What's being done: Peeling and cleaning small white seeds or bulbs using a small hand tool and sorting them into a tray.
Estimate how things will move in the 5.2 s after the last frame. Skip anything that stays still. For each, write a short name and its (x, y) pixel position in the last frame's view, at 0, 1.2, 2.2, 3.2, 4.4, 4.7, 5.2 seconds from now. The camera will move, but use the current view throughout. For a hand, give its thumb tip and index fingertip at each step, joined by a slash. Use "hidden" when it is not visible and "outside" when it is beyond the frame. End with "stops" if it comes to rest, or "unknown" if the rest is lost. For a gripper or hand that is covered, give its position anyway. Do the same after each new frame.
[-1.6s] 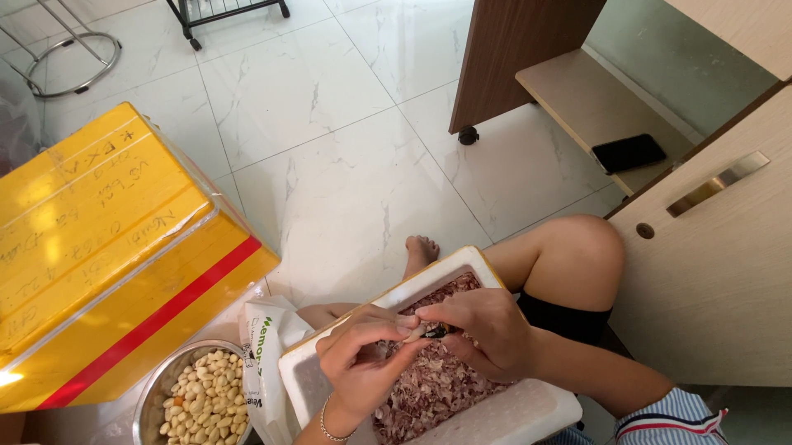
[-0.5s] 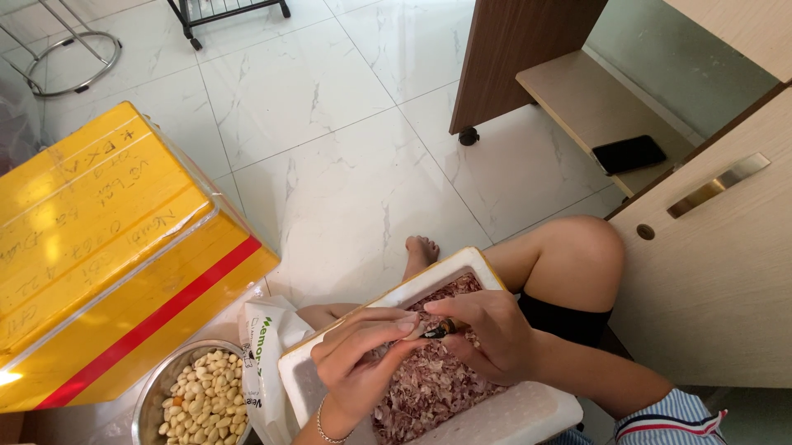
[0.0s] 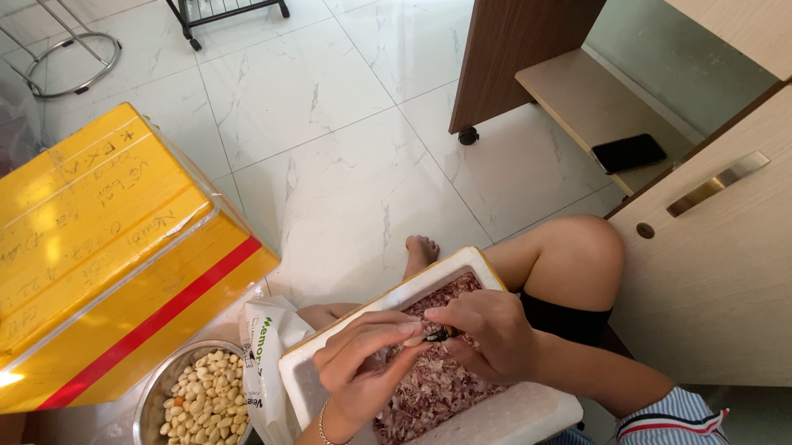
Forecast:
small white garlic clove: (416, 334) (410, 320) (408, 316) (408, 314) (407, 311) (407, 311) (414, 304)
small dark peeling knife: (438, 335) hidden (432, 323) hidden (435, 317) (433, 318) (438, 313)
left hand: (429, 342)/(412, 331) (424, 328)/(410, 314) (412, 325)/(397, 326) (412, 323)/(396, 322) (409, 318)/(394, 315) (410, 319)/(395, 315) (419, 314)/(405, 308)
right hand: (450, 342)/(433, 315) (455, 328)/(421, 322) (451, 327)/(419, 316) (451, 322)/(421, 315) (452, 320)/(426, 310) stops

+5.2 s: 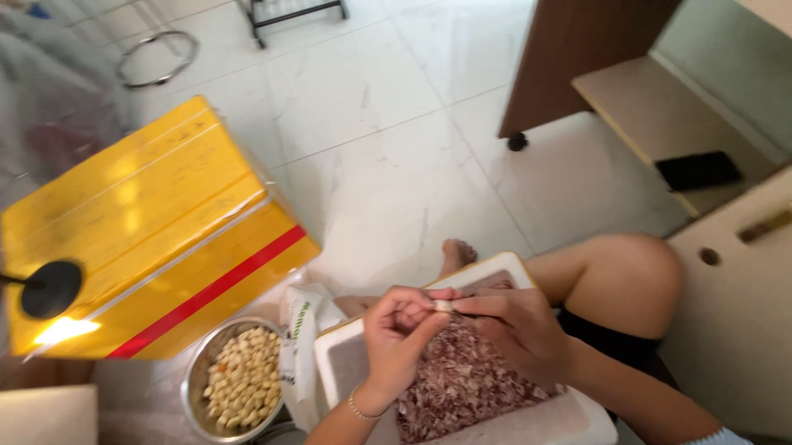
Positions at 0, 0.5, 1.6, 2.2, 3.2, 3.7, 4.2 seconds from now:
small white garlic clove: (443, 305) (477, 309) (452, 292) (443, 289) (439, 305) (447, 308) (434, 296)
small dark peeling knife: (468, 315) (506, 316) (490, 293) (494, 287) hidden hidden hidden
left hand: (447, 315)/(433, 308) (475, 317)/(466, 306) (455, 303)/(442, 288) (439, 290)/(432, 277) (445, 312)/(442, 290) (451, 318)/(451, 295) (442, 302)/(445, 280)
right hand: (482, 319)/(459, 305) (514, 328)/(499, 301) (495, 304)/(488, 272) (485, 294)/(479, 279) unknown

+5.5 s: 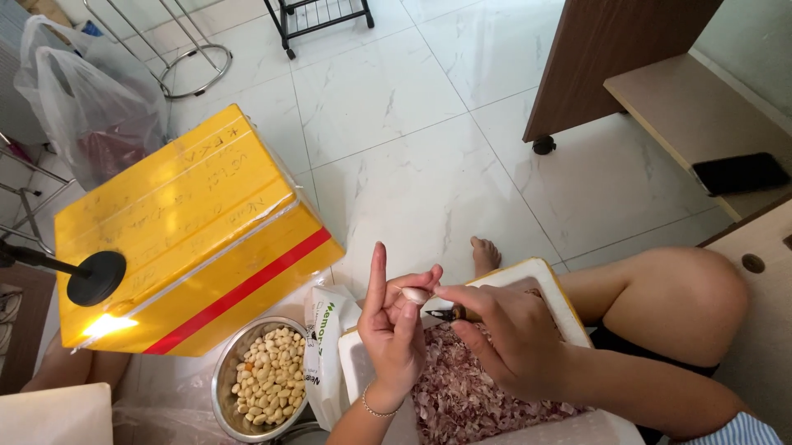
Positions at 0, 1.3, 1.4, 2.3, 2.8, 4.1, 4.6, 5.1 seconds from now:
small white garlic clove: (416, 295) (430, 295) (432, 294) (433, 286) stops
small dark peeling knife: (448, 314) (456, 306) (456, 304) (461, 301) (461, 304) (466, 301) stops
left hand: (409, 303)/(374, 251) (434, 301)/(418, 263) (433, 300)/(421, 261) (428, 296)/(416, 253) (431, 300)/(426, 276) (439, 302)/(434, 278) (449, 300)/(423, 277) (444, 299)/(430, 278)
right hand: (461, 323)/(444, 291) (475, 314)/(443, 290) (473, 312)/(443, 290) (471, 306)/(451, 272) (473, 312)/(451, 283) (482, 306)/(447, 291) stops

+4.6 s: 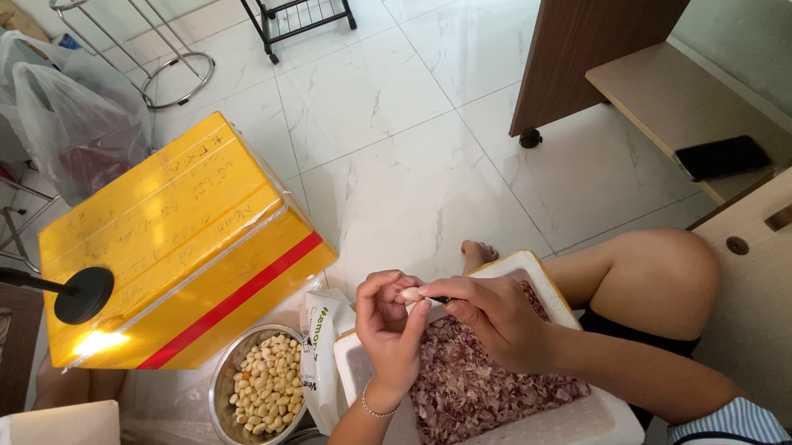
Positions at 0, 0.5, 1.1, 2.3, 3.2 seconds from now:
small white garlic clove: (412, 294) (412, 291) (414, 289) (399, 279) (396, 285)
small dark peeling knife: (441, 299) (442, 298) (446, 296) hidden (443, 372)
left hand: (424, 301)/(397, 280) (419, 300)/(404, 281) (417, 298)/(411, 279) (387, 285)/(396, 269) (383, 287)/(407, 267)
right hand: (454, 303)/(425, 292) (455, 302)/(427, 291) (461, 299)/(433, 286) (491, 389)/(481, 380) (440, 367)/(433, 364)

